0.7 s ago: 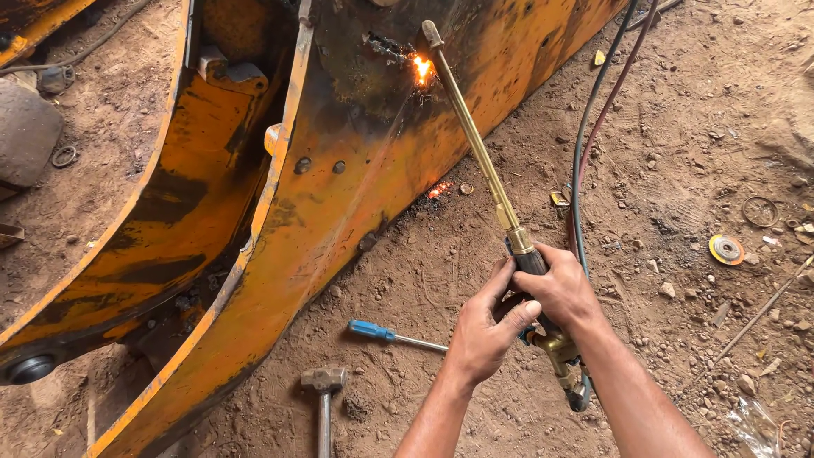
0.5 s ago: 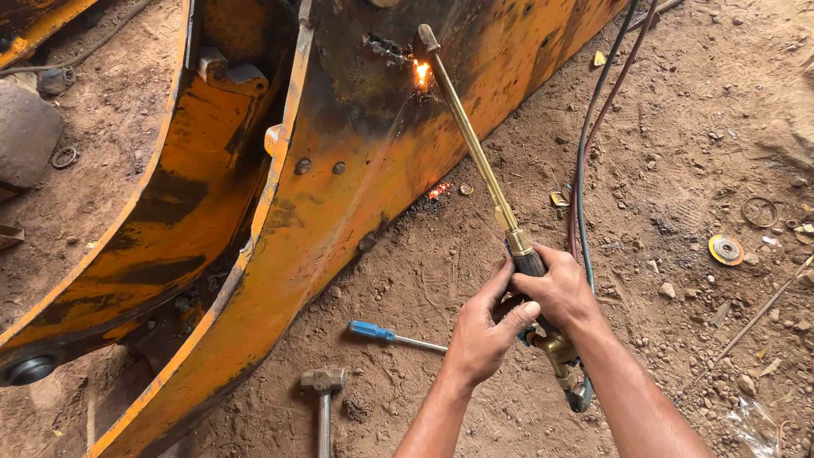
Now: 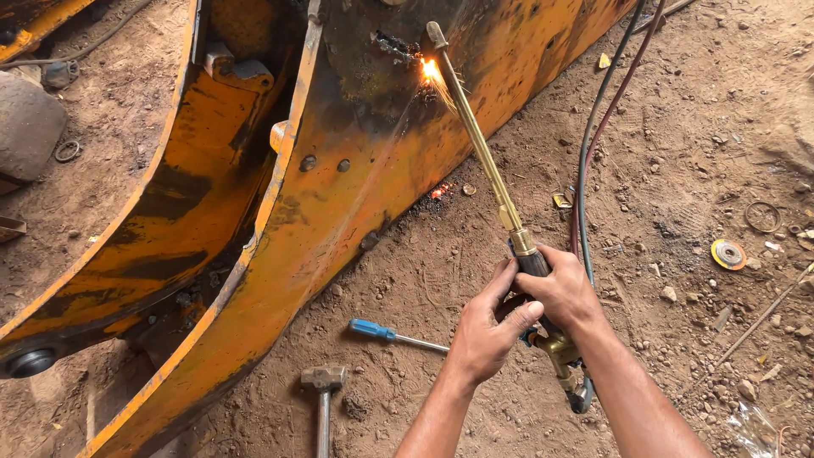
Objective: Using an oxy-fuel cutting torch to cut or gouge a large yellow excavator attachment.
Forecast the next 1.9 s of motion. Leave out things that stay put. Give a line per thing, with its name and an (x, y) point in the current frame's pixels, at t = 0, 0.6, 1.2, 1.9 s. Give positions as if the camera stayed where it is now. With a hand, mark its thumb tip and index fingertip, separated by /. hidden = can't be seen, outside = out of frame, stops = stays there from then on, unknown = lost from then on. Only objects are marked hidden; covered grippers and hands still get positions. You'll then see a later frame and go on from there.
brass oxy-fuel cutting torch with hoses: (511, 219) (514, 218) (508, 219) (486, 227)
left hand: (540, 307)/(515, 258) (539, 306)/(514, 261) (536, 306)/(512, 260) (523, 309)/(499, 265)
right hand: (520, 279)/(518, 266) (523, 279)/(519, 262) (517, 281)/(518, 247) (500, 284)/(504, 229)

